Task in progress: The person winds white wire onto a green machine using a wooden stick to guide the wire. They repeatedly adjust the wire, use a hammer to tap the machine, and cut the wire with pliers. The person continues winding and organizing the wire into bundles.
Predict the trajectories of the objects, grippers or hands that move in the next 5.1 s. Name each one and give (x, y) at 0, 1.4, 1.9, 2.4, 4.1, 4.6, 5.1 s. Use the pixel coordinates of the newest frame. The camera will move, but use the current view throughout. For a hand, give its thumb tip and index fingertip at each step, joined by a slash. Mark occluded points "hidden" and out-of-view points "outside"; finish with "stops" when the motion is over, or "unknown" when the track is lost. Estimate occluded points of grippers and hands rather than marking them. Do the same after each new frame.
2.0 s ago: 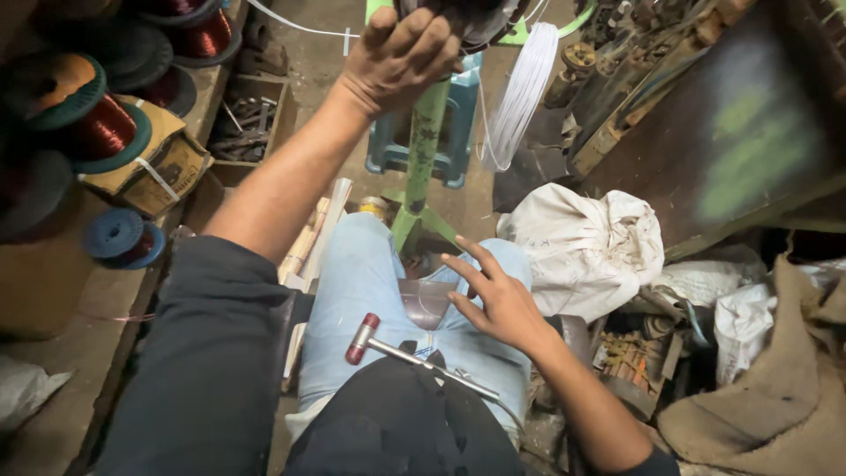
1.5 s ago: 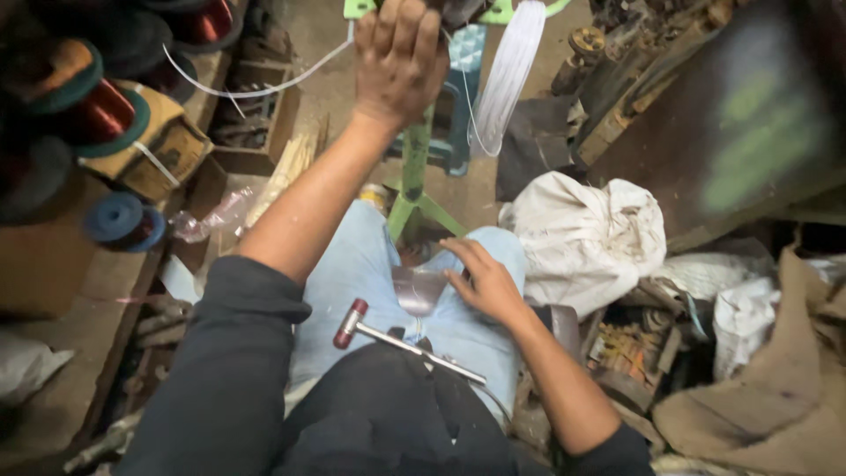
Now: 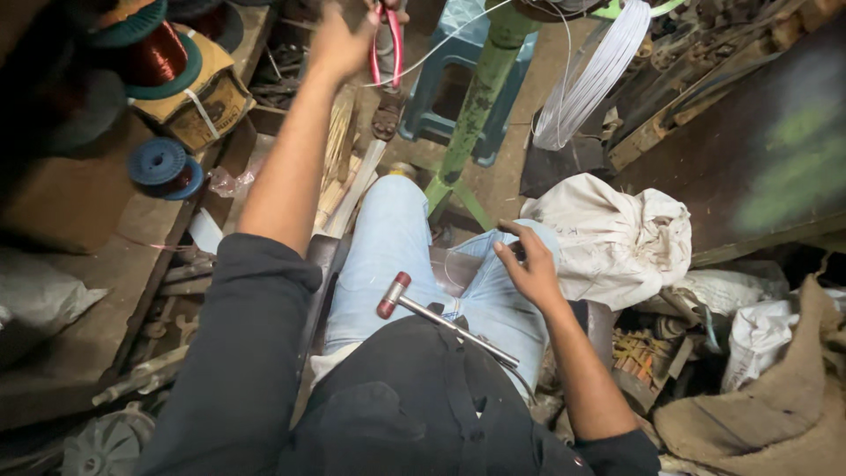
red-handled pliers: (386, 33) (544, 105) (555, 105) (540, 350) (480, 371) stops
thin flat wooden stick: hidden hidden hidden (523, 237) (521, 246) (530, 164) (540, 85)
motor stator with white windings on a green turntable: (555, 5) (555, 5) hidden hidden hidden (502, 29) (502, 43)
left hand: outside (474, 96)/(475, 69) unknown
right hand: (498, 244)/(502, 222) (551, 110)/(527, 100) (558, 120)/(530, 92) (533, 397)/(516, 346) (517, 245)/(526, 242) (494, 59)/(508, 17) (510, 63)/(515, 34)

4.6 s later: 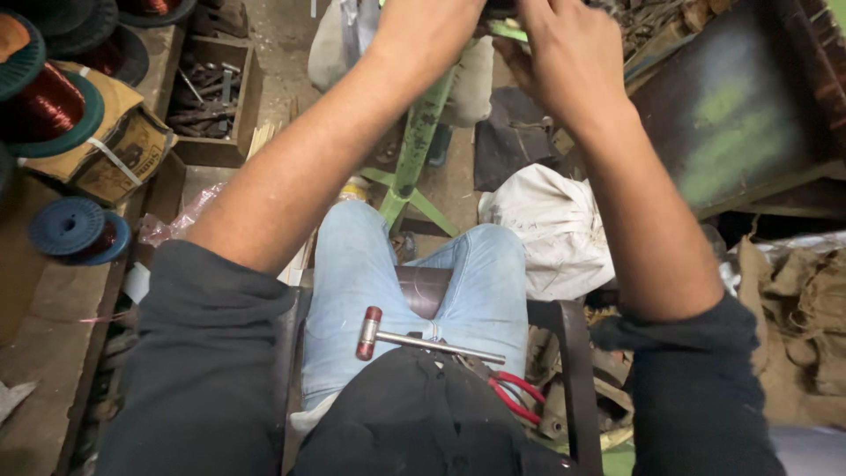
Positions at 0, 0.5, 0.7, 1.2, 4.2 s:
thin flat wooden stick: (566, 166) (561, 73) (560, 37) (601, 37) outside
motor stator with white windings on a green turntable: (497, 11) (493, 24) (469, 5) outside outside
right hand: (501, 46)/outside (511, 50)/(517, 15) (501, 31)/outside (574, 29)/(577, 9) outside

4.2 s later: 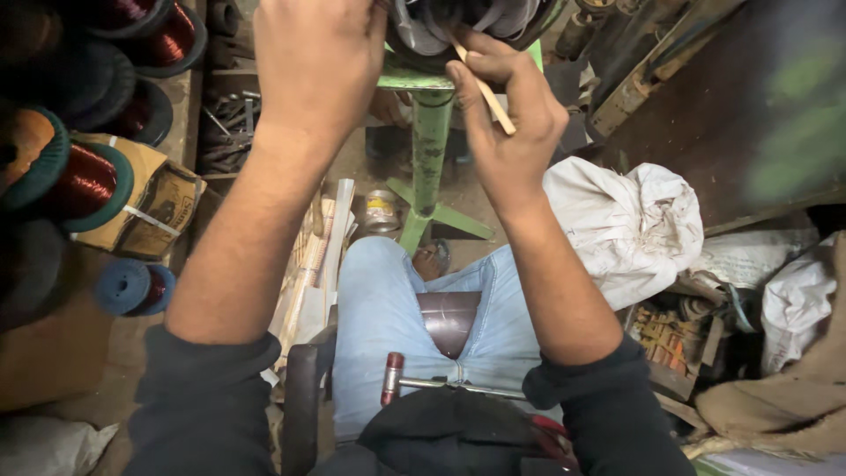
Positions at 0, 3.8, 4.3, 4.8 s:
thin flat wooden stick: (482, 87) (488, 362) (503, 352) (532, 183)
motor stator with white windings on a green turntable: (463, 24) hidden (456, 68) (477, 49)
right hand: (458, 65)/(477, 62) (486, 371)/(486, 361) (509, 370)/(514, 357) (540, 213)/(546, 217)

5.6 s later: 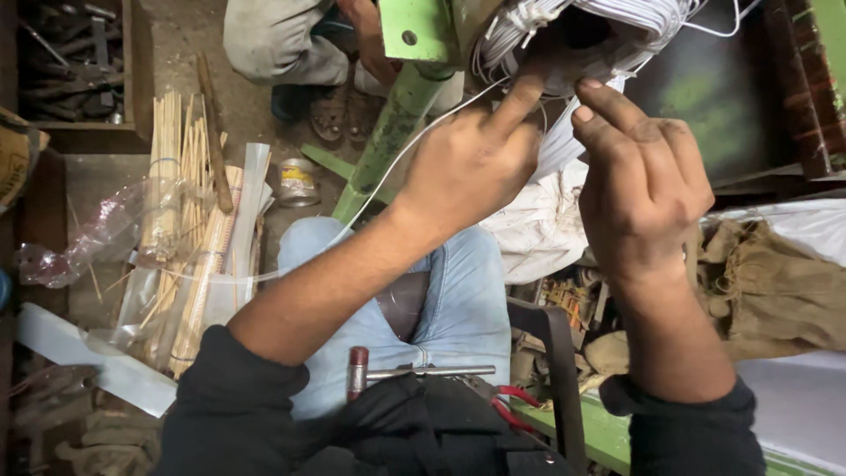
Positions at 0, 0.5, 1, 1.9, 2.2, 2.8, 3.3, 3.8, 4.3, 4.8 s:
small hammer with red tips and metal handle: (411, 372) (411, 372) (411, 372) (411, 372) (411, 372) (411, 357) (569, 148) (571, 191) (615, 160) (604, 96)
motor stator with white windings on a green turntable: (566, 33) (576, 27) (571, 34) (554, 47) (536, 58) (531, 88) (553, 51) (561, 38) (566, 29) (562, 29)
left hand: (522, 139)/(506, 154) (509, 136)/(508, 133) (503, 148)/(501, 142) (488, 151)/(486, 149) (478, 146)/(514, 119) (472, 122)/(519, 68) (487, 112)/(521, 62) (488, 116)/(521, 65) (489, 114)/(525, 61) (489, 111)/(525, 55)
right hand: (596, 116)/(582, 113) (593, 103)/(583, 85) (573, 128)/(577, 123) (556, 143)/(573, 116) (446, 343)/(448, 325) (439, 376)/(436, 356) (582, 192)/(587, 160) (564, 153)/(575, 141) (581, 133)/(594, 109) (589, 154)/(605, 127)

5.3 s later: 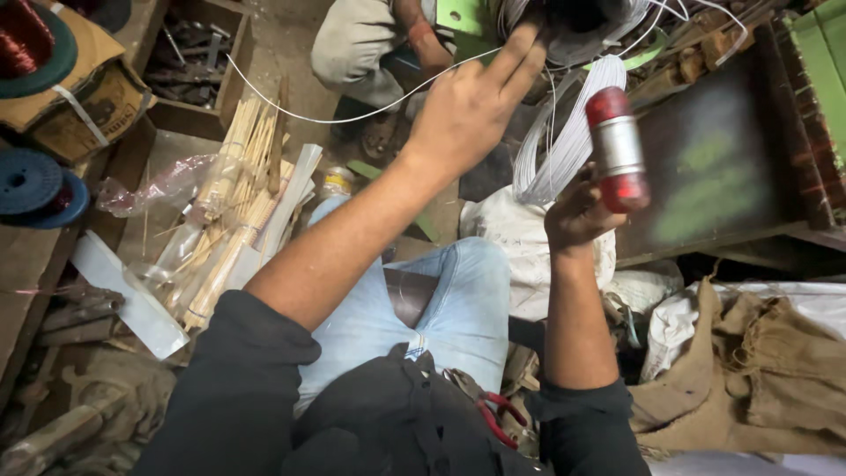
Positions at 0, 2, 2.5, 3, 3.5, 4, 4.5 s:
small hammer with red tips and metal handle: (608, 172) (608, 110) (447, 299) (479, 282) (587, 219) (533, 23) (541, 44)
motor stator with white windings on a green turntable: (566, 24) outside outside outside stops
left hand: (502, 91)/(534, 44) (471, 4)/outside unknown
right hand: (593, 187)/(597, 168) (582, 184)/(619, 148) (476, 324)/(472, 294) (497, 305)/(499, 278) (574, 266)/(603, 231) (554, 118)/(550, 38) (547, 113)/(547, 32)

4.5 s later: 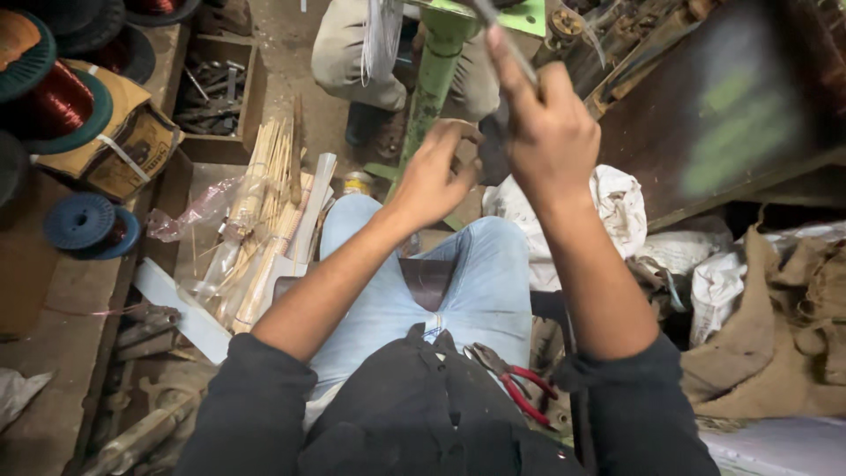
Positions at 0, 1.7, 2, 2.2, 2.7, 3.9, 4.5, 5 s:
small hammer with red tips and metal handle: (502, 37) (415, 327) (418, 335) (421, 333) (433, 327) stops
motor stator with white windings on a green turntable: (482, 8) hidden outside outside outside hidden hidden outside
right hand: (519, 98)/(498, 28) (449, 341)/(436, 325) (453, 341)/(441, 333) (454, 333)/(444, 320) (481, 291)/(478, 279) (539, 229)/(538, 225) (534, 225)/(536, 220) (535, 219)/(537, 213)

